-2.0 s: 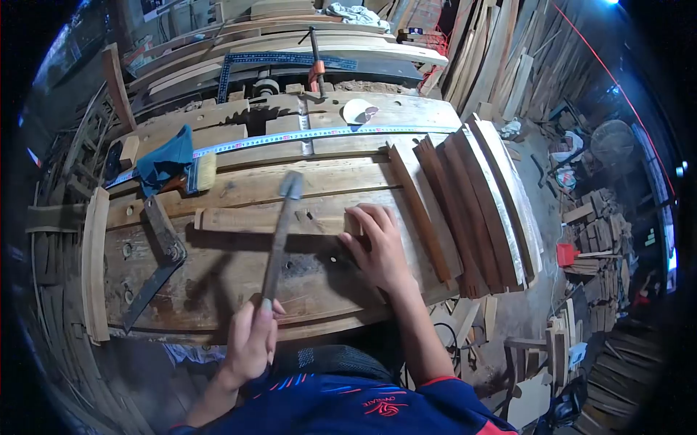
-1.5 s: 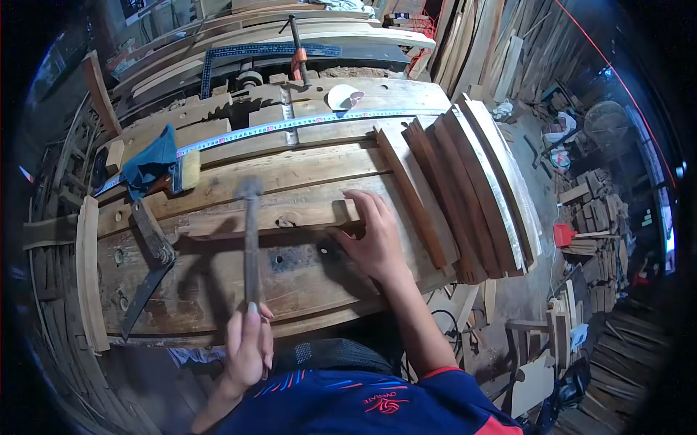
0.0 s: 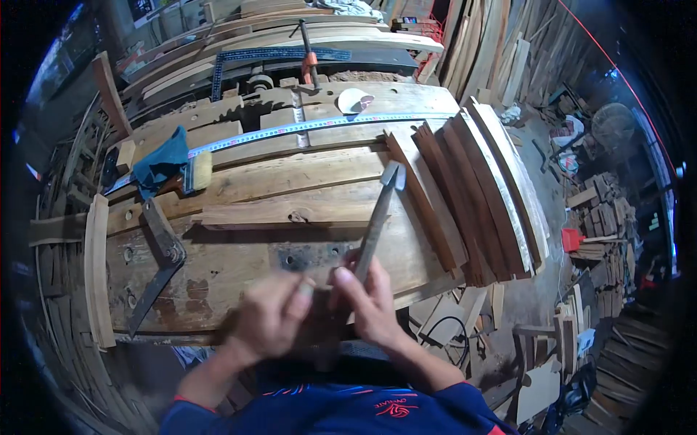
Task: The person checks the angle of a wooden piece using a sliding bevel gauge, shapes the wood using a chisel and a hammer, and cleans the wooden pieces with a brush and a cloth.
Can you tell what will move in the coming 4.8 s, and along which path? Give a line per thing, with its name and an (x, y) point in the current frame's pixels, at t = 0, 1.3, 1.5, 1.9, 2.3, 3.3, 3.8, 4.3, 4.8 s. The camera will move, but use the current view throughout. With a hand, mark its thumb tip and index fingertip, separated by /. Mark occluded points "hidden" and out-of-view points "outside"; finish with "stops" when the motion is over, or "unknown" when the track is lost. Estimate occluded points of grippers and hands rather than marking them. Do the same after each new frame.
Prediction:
claw hammer: (370, 239) (383, 239) (396, 236) (405, 236) (401, 230) (401, 246) (367, 250) (353, 251) (355, 247)
left hand: (306, 294)/(303, 290) (166, 433)/(44, 288) unknown
right hand: (337, 271)/(339, 252) (380, 252)/(369, 248) (388, 251)/(377, 242) (402, 242)/(387, 235) (399, 247)/(386, 237) (402, 260)/(384, 268) (375, 263)/(358, 274) (361, 268)/(344, 273) (369, 251)/(348, 259)

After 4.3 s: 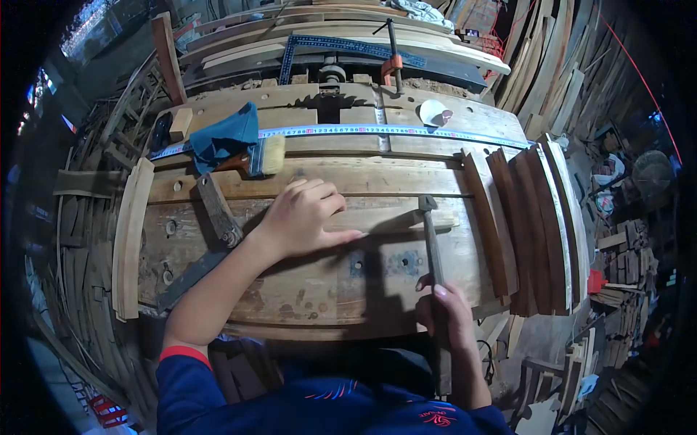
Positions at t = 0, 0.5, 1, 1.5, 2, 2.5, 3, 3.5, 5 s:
claw hammer: (436, 270) (439, 265) (422, 264) (376, 263) (279, 257) (165, 238) (160, 219) (159, 224) (159, 224)
light wooden piece with tenon ends: (359, 223) (356, 215) (359, 212) (353, 218) (341, 217) (350, 217) (360, 217) (370, 219) (353, 234)
sliding bevel gauge: (227, 232) (227, 232) (227, 232) (227, 232) (227, 232) (227, 232) (227, 232) (231, 241) (433, 212)
left hand: (355, 233)/(334, 212) (354, 230)/(335, 206) (355, 230)/(346, 192) (335, 321)/(331, 303) (269, 317)/(271, 308) (165, 270)/(150, 264) (157, 251)/(144, 246) (251, 254)/(217, 239) (380, 243)/(384, 197)
right hand: (437, 286)/(415, 287) (444, 270)/(421, 274) (427, 265)/(401, 277) (369, 273)/(366, 283) (361, 237)/(367, 200) (374, 228)/(373, 199) (376, 228)/(378, 200) (382, 230)/(385, 202) (435, 242)/(451, 216)

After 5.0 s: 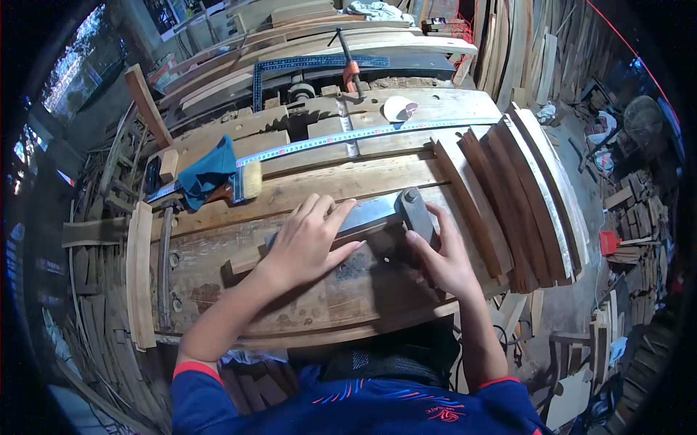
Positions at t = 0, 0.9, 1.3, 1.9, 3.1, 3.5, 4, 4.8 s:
light wooden piece with tenon ends: (327, 239) (316, 242) (314, 241) (313, 241) (305, 239) (323, 257) (322, 260) (308, 251)
sliding bevel gauge: (403, 204) (409, 203) (404, 206) (403, 206) (459, 215) (424, 265) (415, 266) (416, 266)
left hand: (355, 244)/(351, 199) (348, 242)/(348, 204) (348, 243)/(345, 210) (349, 234)/(342, 214) (353, 247)/(328, 212) (345, 282)/(354, 247) (367, 282)/(377, 242) (363, 272)/(368, 215)
right hand: (409, 234)/(425, 205) (417, 230)/(424, 197) (423, 237)/(423, 201) (423, 235)/(423, 206) (453, 270)/(462, 239) (456, 294)/(452, 268) (442, 236)/(423, 240) (453, 250)/(433, 239)

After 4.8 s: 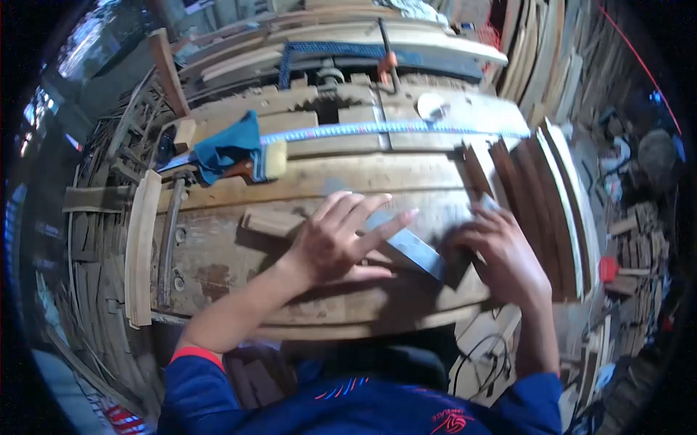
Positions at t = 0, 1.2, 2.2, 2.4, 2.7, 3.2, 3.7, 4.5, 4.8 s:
light wooden piece with tenon ends: (338, 241) (354, 229) (356, 230) (356, 231) (357, 232) (357, 232) (354, 237) (358, 227) (358, 229)
sliding bevel gauge: (441, 268) (474, 195) (475, 191) (474, 192) (475, 194) (474, 192) (476, 191) (468, 197) (440, 207)
left hand: (388, 268)/(406, 210) (363, 214)/(337, 191) (364, 207)/(348, 169) (362, 206)/(350, 171) (363, 206)/(351, 170) (362, 208)/(351, 170) (358, 192)/(339, 155) (363, 199)/(338, 151) (356, 200)/(301, 150)
right hand: (479, 256)/(462, 243) (489, 223)/(475, 225) (502, 216)/(479, 205) (501, 218)/(479, 209) (493, 224)/(479, 215) (493, 223)/(478, 214) (491, 216)/(467, 219) (469, 232)/(463, 218) (433, 260)/(448, 234)

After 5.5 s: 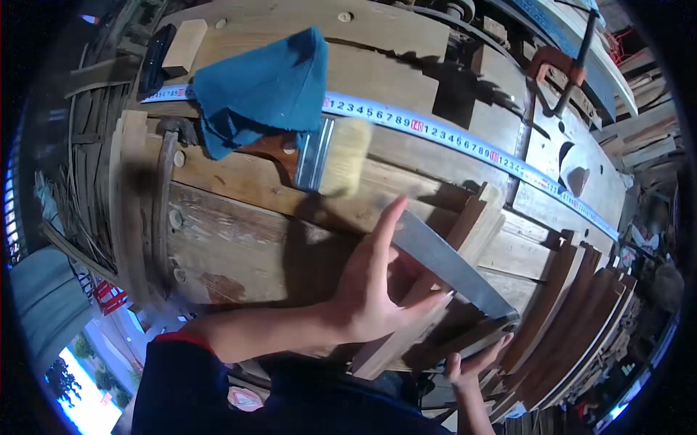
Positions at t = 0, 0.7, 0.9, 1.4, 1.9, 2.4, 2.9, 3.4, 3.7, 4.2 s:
light wooden piece with tenon ends: (438, 285) (421, 392) (413, 389) (407, 381) (424, 391) (424, 391) (424, 391) (424, 391) (429, 339) (413, 336)
sliding bevel gauge: (499, 310) (510, 316) (511, 313) (533, 315) (541, 312) (541, 306) stops
paint brush with wooden handle: (313, 153) (313, 153) (313, 153) (313, 153) (313, 153) (325, 156) (336, 241) (423, 397) (393, 377) (412, 302)
left hand: (437, 292)/(398, 194) (450, 300)/(425, 221) (450, 297)/(420, 209) (448, 285)/(443, 222) (447, 292)/(451, 262) (380, 225)/(349, 184) (332, 311)/(342, 264) (355, 428)/(375, 409) (377, 380)/(361, 365) (373, 363)/(366, 363)
right hand: (446, 359)/(501, 337) (470, 345)/(512, 324) (471, 343)/(513, 323) (496, 335)/(536, 328) (507, 335)/(535, 327) (493, 329)/(533, 319) (498, 354)/(520, 356) (463, 432)/(462, 395) (411, 406)/(405, 393) (416, 331)/(425, 324)

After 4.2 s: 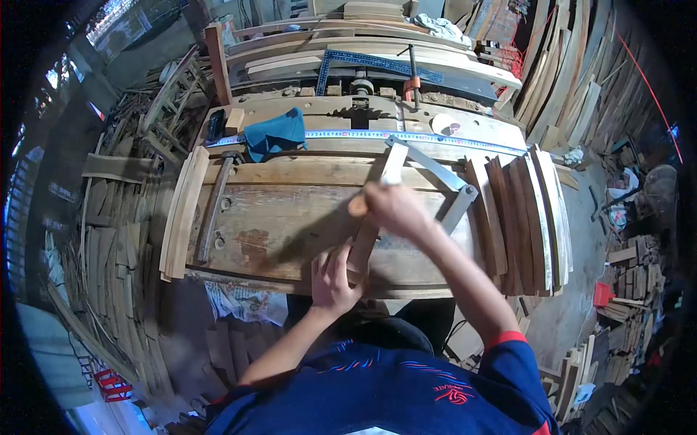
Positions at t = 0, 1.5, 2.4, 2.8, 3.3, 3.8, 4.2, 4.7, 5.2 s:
light wooden piece with tenon ends: (374, 217) (358, 215) (386, 228) (371, 233) (350, 235) (371, 225) (355, 226) (362, 225) (352, 221)
paint brush with wooden handle: (368, 207) (384, 175) (312, 226) (305, 229) (372, 229) (327, 222) (383, 233) (293, 256) (387, 242)
left hand: (364, 272)/(349, 238) (338, 253)/(322, 235) (334, 234)/(323, 209) (323, 230)/(317, 231) (399, 229)/(386, 233) (348, 224)/(340, 218) (414, 245)/(401, 241) (311, 246)/(303, 258) (419, 252)/(403, 250)
right hand: (370, 205)/(371, 197) (390, 172)/(395, 170) (315, 246)/(316, 219) (405, 235)/(411, 213) (404, 240)/(405, 215) (404, 239)/(403, 215) (403, 241)/(400, 214) (397, 233)/(399, 216) (391, 222)/(393, 214)

